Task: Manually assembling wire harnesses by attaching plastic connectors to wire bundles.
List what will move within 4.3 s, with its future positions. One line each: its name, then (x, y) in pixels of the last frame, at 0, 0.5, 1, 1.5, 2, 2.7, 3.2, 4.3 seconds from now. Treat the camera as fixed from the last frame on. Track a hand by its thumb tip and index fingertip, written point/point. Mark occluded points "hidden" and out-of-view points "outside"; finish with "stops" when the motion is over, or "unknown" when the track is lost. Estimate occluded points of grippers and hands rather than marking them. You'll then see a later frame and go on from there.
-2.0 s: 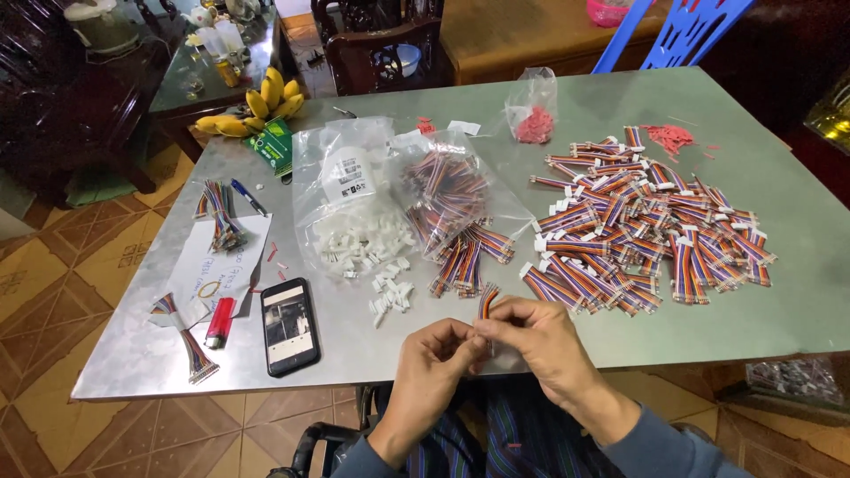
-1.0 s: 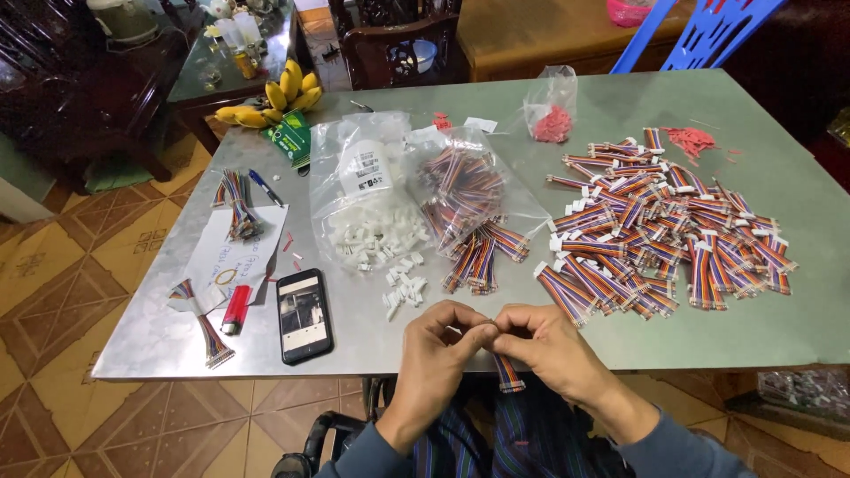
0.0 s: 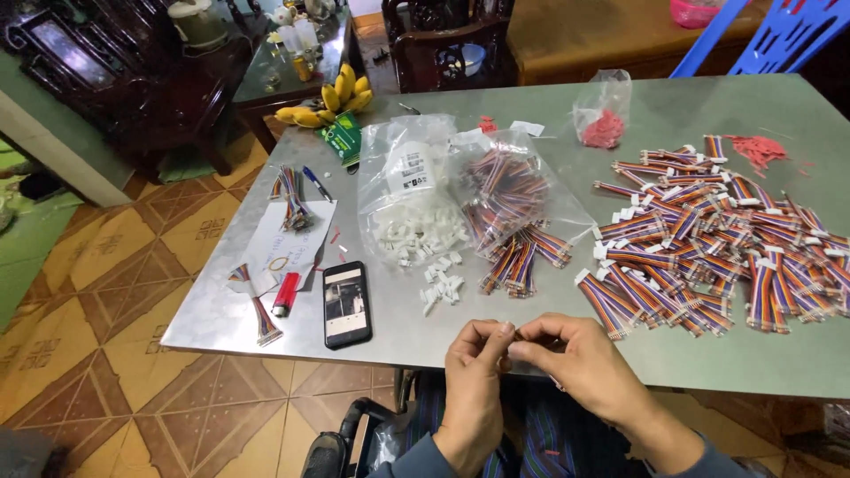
multicolored ribbon wire bundle: (534, 358) (524, 340) (551, 322) (552, 320) (549, 318) (553, 323) (545, 329) (543, 328)
small white plastic connector: (429, 307) (429, 307) (428, 309) (504, 308) (525, 308) (531, 317) (530, 324) (528, 323)
left hand: (509, 327)/(504, 340) (506, 323)/(501, 337) (448, 318)/(423, 305) (505, 308)/(504, 304) (523, 303)/(529, 297) (530, 313)/(536, 306) (528, 324)/(532, 316) (523, 324)/(529, 311)
right hand: (510, 345)/(508, 346) (512, 335)/(503, 334) (539, 316)/(542, 326) (539, 317)/(541, 332) (541, 315)/(534, 323) (544, 320)/(548, 340) (539, 330)/(542, 342) (529, 334)/(533, 338)

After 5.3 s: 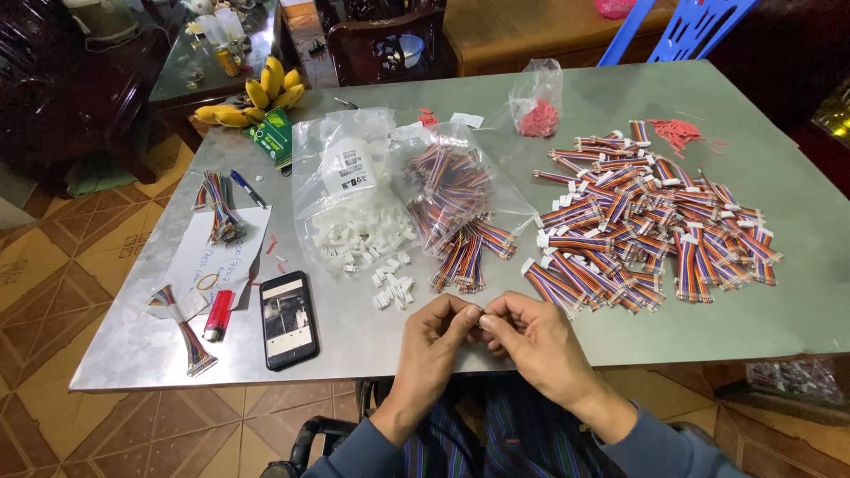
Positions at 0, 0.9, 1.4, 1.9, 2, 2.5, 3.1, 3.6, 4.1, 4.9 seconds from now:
multicolored ribbon wire bundle: (489, 324) (485, 328) (547, 283) (548, 279) (547, 278) (554, 297) stops
small white plastic connector: (481, 313) (513, 285) (529, 271) stops
multicolored ribbon wire bundle: hidden hidden (472, 245) (461, 248) (457, 255) (430, 252) (481, 303) (484, 306) (484, 306) (488, 356)
left hand: (478, 308)/(480, 327) (473, 306)/(470, 327) (476, 277)/(458, 266) (451, 273)/(449, 275) (449, 281)/(447, 282) (406, 277)/(404, 276) (483, 329)/(471, 336) (485, 332)/(478, 342) (484, 334)/(479, 343) (480, 317)/(477, 319)
right hand: (481, 319)/(478, 330) (474, 324)/(477, 339) (533, 289)/(535, 287) (531, 279)/(540, 273) (528, 280)/(533, 269) (484, 313)/(480, 279) (474, 317)/(484, 330) (473, 321)/(481, 332) (474, 320)/(479, 330) (471, 328)/(483, 343)

